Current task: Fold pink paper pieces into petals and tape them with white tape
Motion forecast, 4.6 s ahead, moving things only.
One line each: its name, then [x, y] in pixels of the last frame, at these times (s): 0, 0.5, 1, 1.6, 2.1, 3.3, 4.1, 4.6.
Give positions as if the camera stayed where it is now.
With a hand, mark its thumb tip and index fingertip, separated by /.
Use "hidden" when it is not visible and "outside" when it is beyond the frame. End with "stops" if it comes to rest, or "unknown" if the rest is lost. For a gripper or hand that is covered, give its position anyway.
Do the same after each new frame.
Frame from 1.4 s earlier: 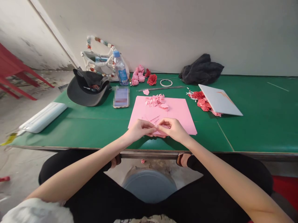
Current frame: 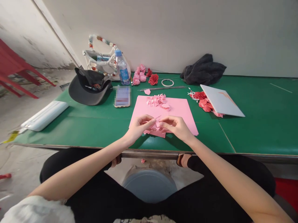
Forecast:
pink paper petal piece: [158, 123] [158, 124] [159, 125] [159, 128] [155, 131] [156, 123] [158, 123] [160, 127]
left hand: [157, 120]/[155, 123] [159, 122]/[158, 125] [159, 123]/[159, 126] [159, 126]/[159, 128] [158, 126]/[158, 126] [159, 130]/[156, 124] [161, 132]/[157, 125] [163, 130]/[162, 133]
right hand: [160, 124]/[158, 123] [158, 127]/[158, 126] [158, 127]/[159, 127] [157, 128]/[162, 131] [159, 132]/[155, 133] [158, 128]/[162, 124] [160, 124]/[158, 118] [161, 124]/[161, 124]

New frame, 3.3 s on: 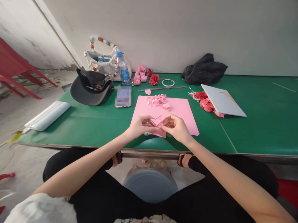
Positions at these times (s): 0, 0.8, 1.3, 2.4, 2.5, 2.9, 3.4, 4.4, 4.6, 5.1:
pink paper petal piece: [157, 123] [158, 123] [160, 127] stops
left hand: [160, 130]/[157, 124] [161, 132]/[158, 125] [164, 130]/[163, 133] [163, 129]/[163, 132] [163, 129]/[163, 132] stops
right hand: [159, 128]/[162, 124] [161, 124]/[158, 118] [162, 124]/[161, 124] [163, 127]/[162, 128] [163, 128]/[161, 128] [161, 125]/[161, 128] [160, 125]/[161, 127] [160, 124]/[160, 127] [160, 124]/[160, 126] [158, 126]/[162, 129]

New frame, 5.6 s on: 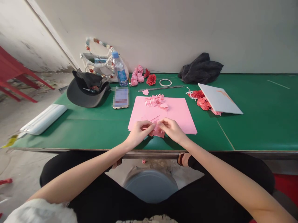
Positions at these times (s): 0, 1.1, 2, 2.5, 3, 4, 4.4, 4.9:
pink paper petal piece: [156, 125] [170, 110] stops
pink paper petal piece: hidden [148, 122] [158, 119] [156, 124] [157, 127] [158, 128] [157, 129] [157, 131]
left hand: [158, 126]/[156, 130] [150, 117]/[150, 117] [155, 122]/[155, 121] [158, 128]/[157, 128] [159, 132]/[158, 132] [160, 131]/[160, 132] [160, 130]/[159, 133] [160, 134]/[159, 135]
right hand: [156, 125]/[158, 128] [170, 108]/[172, 123] [162, 121]/[160, 118] [157, 127]/[157, 126] [156, 127]/[156, 126] [158, 124]/[158, 125] [156, 127]/[156, 128] [156, 130]/[156, 132]

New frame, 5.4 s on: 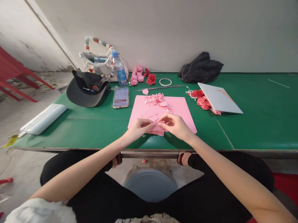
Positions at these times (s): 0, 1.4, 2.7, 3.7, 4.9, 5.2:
left hand: [158, 124]/[159, 127] [157, 123]/[157, 126] [157, 126]/[157, 128] [155, 127]/[154, 126] [157, 130]/[154, 126] [157, 132]/[155, 124]
right hand: [158, 124]/[159, 123] [157, 126]/[157, 125] [155, 129]/[157, 129] [157, 130]/[157, 132] [155, 132]/[162, 128] [155, 131]/[161, 123]

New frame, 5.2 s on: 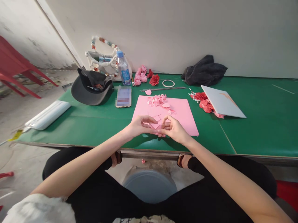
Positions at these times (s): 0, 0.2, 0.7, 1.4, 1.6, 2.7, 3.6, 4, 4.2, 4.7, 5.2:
left hand: [159, 132]/[157, 124] [158, 128]/[156, 121] [158, 131]/[157, 121] [162, 133]/[161, 130] [162, 132]/[161, 132] [160, 131]/[161, 129] [161, 131]/[161, 130] [160, 129]/[161, 130] [161, 130]/[161, 131] stops
right hand: [157, 131]/[163, 124] [156, 133]/[158, 120] [160, 126]/[157, 119] [160, 126]/[160, 125] [160, 126]/[161, 126] [165, 126]/[159, 129] [162, 128]/[159, 129] [162, 127]/[160, 127] [160, 126]/[160, 127] [159, 128]/[161, 131] [158, 127]/[164, 131]

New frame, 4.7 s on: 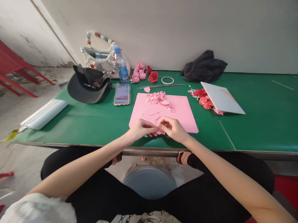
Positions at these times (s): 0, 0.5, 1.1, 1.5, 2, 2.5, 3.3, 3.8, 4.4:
pink paper petal piece: [159, 128] [159, 128] [158, 123] [163, 118] [172, 112] stops
pink paper petal piece: [153, 117] [153, 117] [153, 117] [153, 117] [152, 116] [159, 115] [161, 121] [160, 122] [159, 125]
left hand: [160, 131]/[161, 132] [161, 128]/[160, 130] [158, 124]/[159, 125] [157, 122]/[157, 119] [149, 116]/[152, 114] [153, 115]/[153, 117] [157, 122]/[156, 123] [158, 124]/[156, 126] [160, 128]/[157, 127]
right hand: [158, 126]/[160, 129] [157, 125]/[163, 128] [158, 125]/[157, 122] [163, 117]/[163, 115] [173, 108]/[175, 104] [162, 117]/[162, 110] [159, 124]/[159, 119] [159, 122]/[156, 119] [158, 123]/[157, 123]

